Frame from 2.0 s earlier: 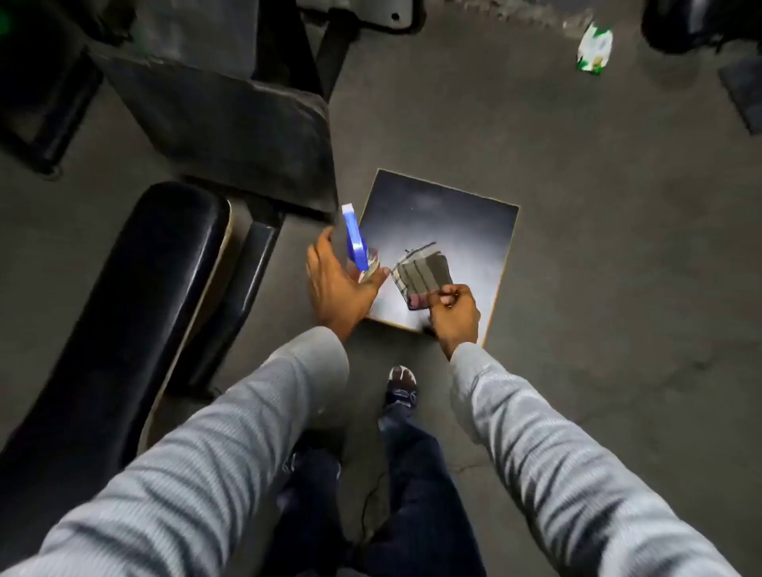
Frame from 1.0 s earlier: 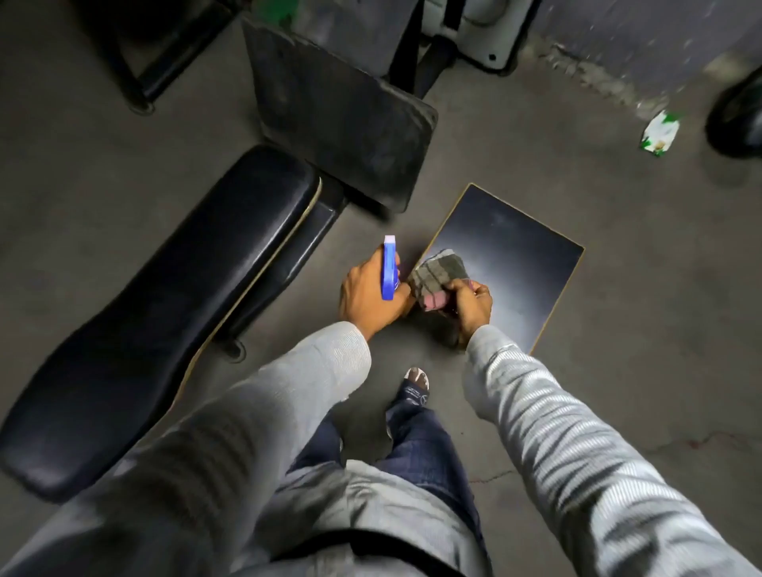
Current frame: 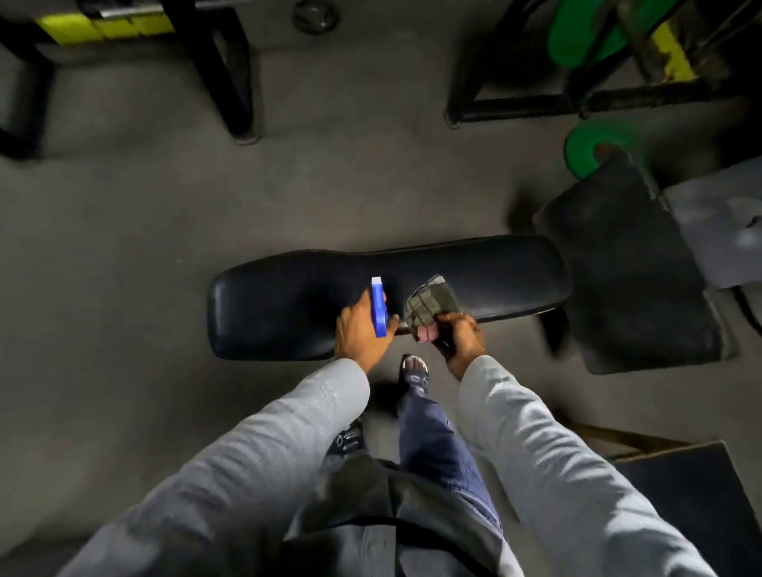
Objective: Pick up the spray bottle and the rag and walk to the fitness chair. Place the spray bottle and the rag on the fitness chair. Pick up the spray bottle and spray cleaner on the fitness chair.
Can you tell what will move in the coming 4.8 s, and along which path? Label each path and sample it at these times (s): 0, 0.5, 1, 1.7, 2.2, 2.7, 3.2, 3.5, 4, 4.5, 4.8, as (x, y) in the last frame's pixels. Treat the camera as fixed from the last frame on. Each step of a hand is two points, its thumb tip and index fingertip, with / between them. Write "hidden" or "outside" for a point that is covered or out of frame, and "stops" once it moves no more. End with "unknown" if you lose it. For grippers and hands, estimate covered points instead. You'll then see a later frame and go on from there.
spray bottle with blue nozzle and orange liquid: (380, 319) (378, 281) (383, 281) (352, 290) (310, 270) (272, 287) (293, 353) (298, 354) (312, 349) (322, 334) (337, 330)
folded green and pink plaid rag: (430, 307) (414, 289) stops
left hand: (397, 320)/(385, 305) (388, 269)/(381, 271) (392, 267)/(382, 271) (360, 265)/(335, 263) (354, 299)/(308, 294) (327, 325)/(317, 325) (287, 380)/(261, 350) (268, 343)/(235, 337) (286, 327)/(249, 325) (284, 323)/(249, 322) (325, 315)/(303, 298)
right hand: (437, 325)/(437, 313) (420, 294)/(417, 286) (427, 297)/(436, 291) (345, 313)/(333, 268) (278, 262)/(269, 217) (224, 264)/(228, 259) (261, 329)/(263, 324) (266, 334)/(272, 330) (286, 326)/(294, 327) (297, 314)/(303, 314) (320, 305)/(323, 306)

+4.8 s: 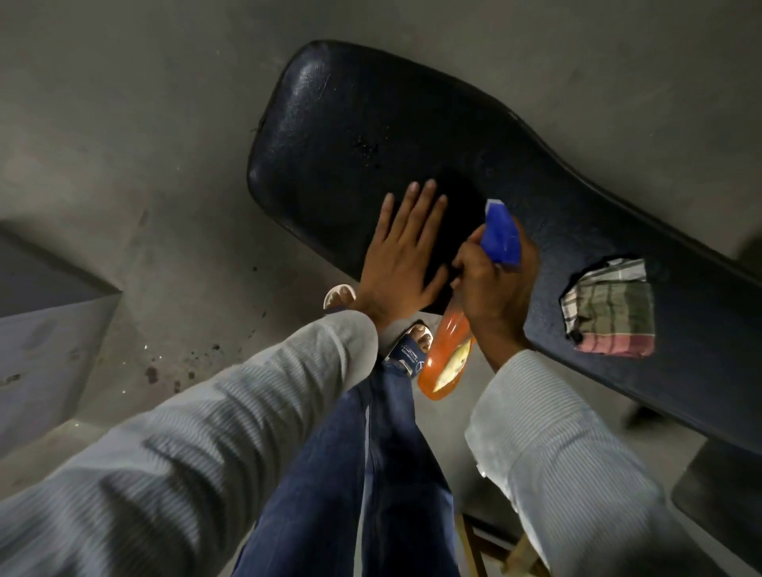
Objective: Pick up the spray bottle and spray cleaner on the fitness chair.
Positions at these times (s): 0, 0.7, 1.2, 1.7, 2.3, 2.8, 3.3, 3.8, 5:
spray bottle with blue nozzle and orange liquid: (464, 312) (463, 387) (414, 387) (367, 326) (427, 328) (459, 394) (506, 393) (465, 455) (429, 433)
left hand: (450, 252)/(433, 196) (431, 257)/(414, 201) (378, 259)/(329, 210) (348, 244)/(282, 202) (408, 260)/(374, 195) (422, 283)/(409, 216) (444, 291)/(449, 225) (432, 295)/(444, 233) (371, 295)/(344, 227)
right hand: (466, 246)/(467, 248) (469, 323)/(472, 327) (394, 321)/(400, 321) (334, 254)/(344, 262) (431, 257)/(430, 267) (462, 330)/(465, 335) (526, 332)/(525, 337) (477, 384)/(477, 388) (409, 355)/(415, 366)

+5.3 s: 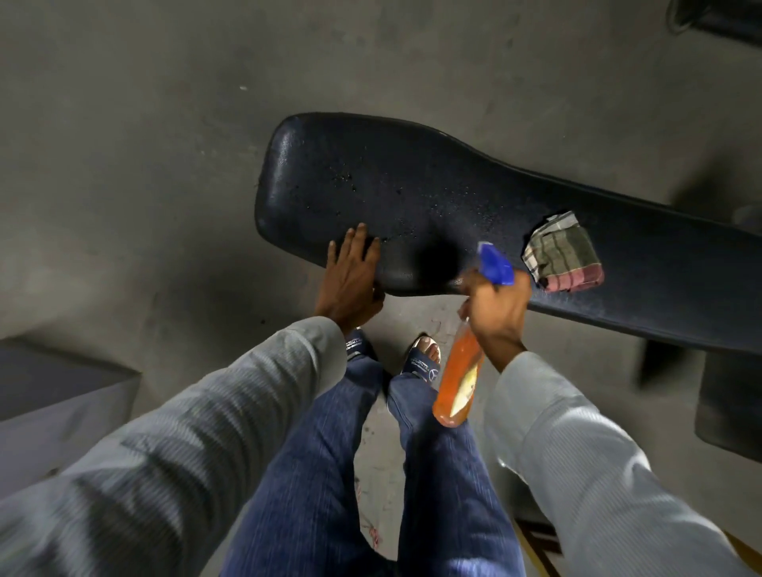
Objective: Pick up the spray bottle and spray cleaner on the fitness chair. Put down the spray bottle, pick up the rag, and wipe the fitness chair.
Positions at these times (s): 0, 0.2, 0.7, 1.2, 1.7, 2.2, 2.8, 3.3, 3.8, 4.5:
spray bottle with blue nozzle and orange liquid: (468, 341) (484, 374) (511, 376) (589, 359) outside outside outside outside (759, 241) (755, 239)
folded green and pink plaid rag: (563, 253) (563, 253) (563, 253) (563, 253) (560, 254) (540, 247) stops
left hand: (380, 288)/(375, 233) (392, 287)/(397, 236) (427, 294)/(420, 265) (526, 288)/(522, 244) (755, 421)/(760, 383) outside outside outside (737, 249)/(724, 238) (749, 259)/(721, 255)
right hand: (469, 281)/(467, 292) (470, 315)/(471, 325) (516, 324)/(516, 332) (617, 343)/(646, 355) outside outside outside outside outside outside

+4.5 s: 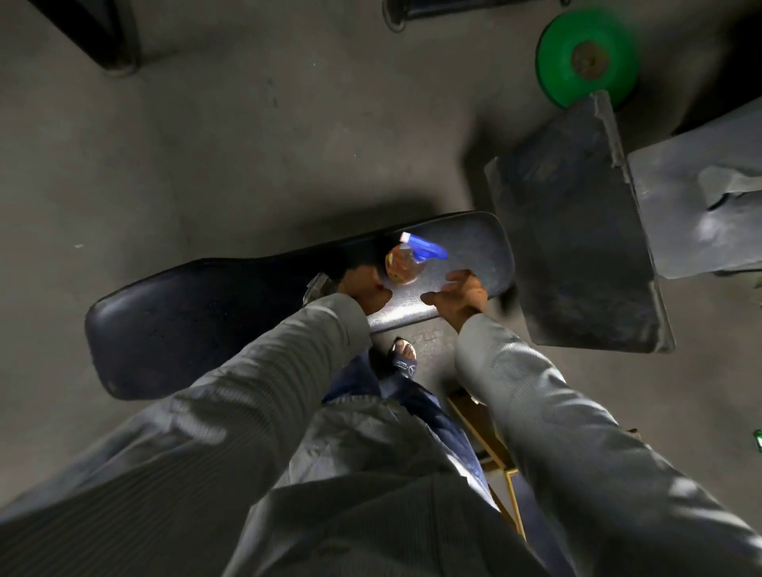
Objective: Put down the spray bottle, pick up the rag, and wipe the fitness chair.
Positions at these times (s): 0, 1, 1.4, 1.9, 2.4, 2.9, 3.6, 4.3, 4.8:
folded green and pink plaid rag: (320, 290) (320, 290) (330, 300) (338, 300) (324, 312) (216, 339) (163, 330) (135, 345) (117, 355)
left hand: (386, 293)/(380, 291) (255, 371)/(241, 389) (247, 381)/(238, 385) (292, 366)/(284, 364) (270, 364)/(262, 362) (175, 368)/(174, 364) (142, 372)/(117, 377) (141, 375)/(116, 381) (139, 379)/(116, 383)
right hand: (419, 295)/(440, 284) (291, 349)/(293, 349) (289, 358)/(308, 347) (336, 318)/(334, 313) (312, 326)/(312, 328) (182, 353)/(194, 344) (139, 347)/(117, 328) (127, 369)/(112, 363) (118, 375)/(104, 371)

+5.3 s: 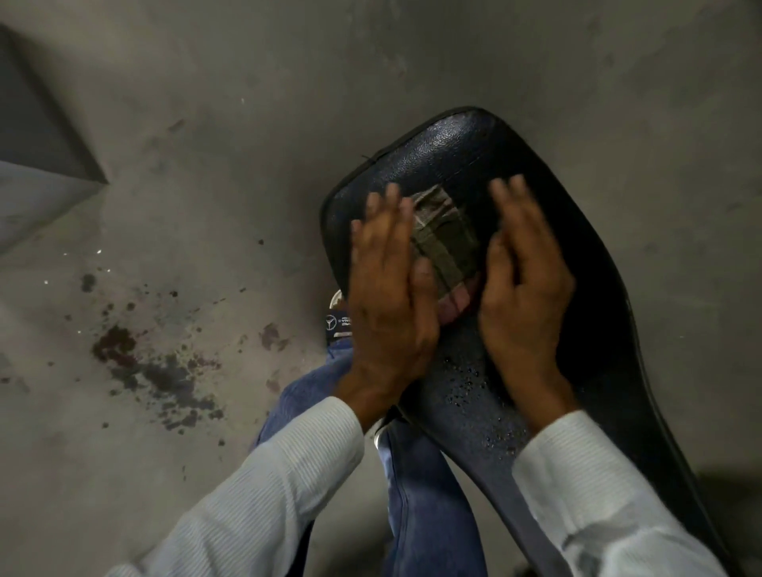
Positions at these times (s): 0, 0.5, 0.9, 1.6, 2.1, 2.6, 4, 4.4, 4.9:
folded green and pink plaid rag: (438, 252) (345, 205) (356, 242) (468, 236) (502, 308) (537, 386) (631, 445) (530, 399) (514, 383)
left hand: (414, 257)/(397, 206) (360, 211)/(328, 169) (386, 273)/(363, 221) (419, 222)/(418, 171) (490, 250)/(507, 202) (526, 309)/(545, 266) (555, 394)/(574, 341) (558, 385)/(565, 335) (471, 322)/(482, 280)
right hand: (500, 232)/(501, 179) (504, 236)/(511, 194) (506, 237)/(511, 194) (447, 253)/(468, 210) (469, 315)/(508, 278) (517, 385)/(554, 363) (623, 450)/(657, 426) (470, 392)/(537, 379) (499, 383)/(534, 358)

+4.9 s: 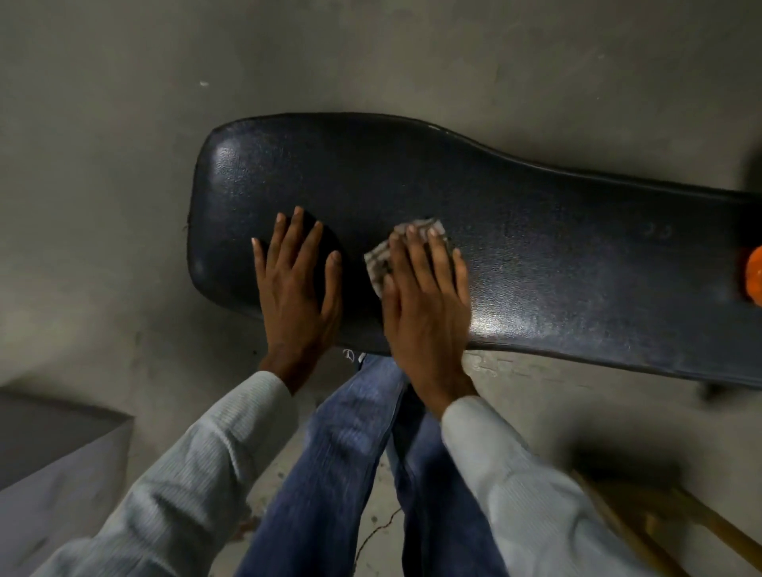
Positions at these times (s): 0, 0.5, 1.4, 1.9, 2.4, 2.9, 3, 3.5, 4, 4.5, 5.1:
folded green and pink plaid rag: (407, 258) (403, 264) (301, 302) (205, 220) (243, 209) (354, 259) (342, 209) (406, 260) (522, 286) (588, 261) (612, 260)
left hand: (330, 252)/(316, 221) (297, 265)/(277, 219) (227, 291)/(215, 250) (217, 294)/(172, 244) (211, 252)/(202, 216) (298, 230)/(289, 188) (309, 228)/(302, 183) (367, 251)/(362, 206) (436, 258)/(438, 215) (442, 256)/(440, 213) (511, 250)/(495, 199)
right hand: (395, 269)/(404, 229) (387, 271)/(400, 230) (296, 321)/(292, 278) (198, 253)/(184, 212) (224, 242)/(221, 196) (326, 282)/(342, 239) (321, 243)/(327, 196) (375, 284)/(393, 236) (497, 287)/(532, 253) (567, 258)/(601, 224) (591, 265)/(615, 227)

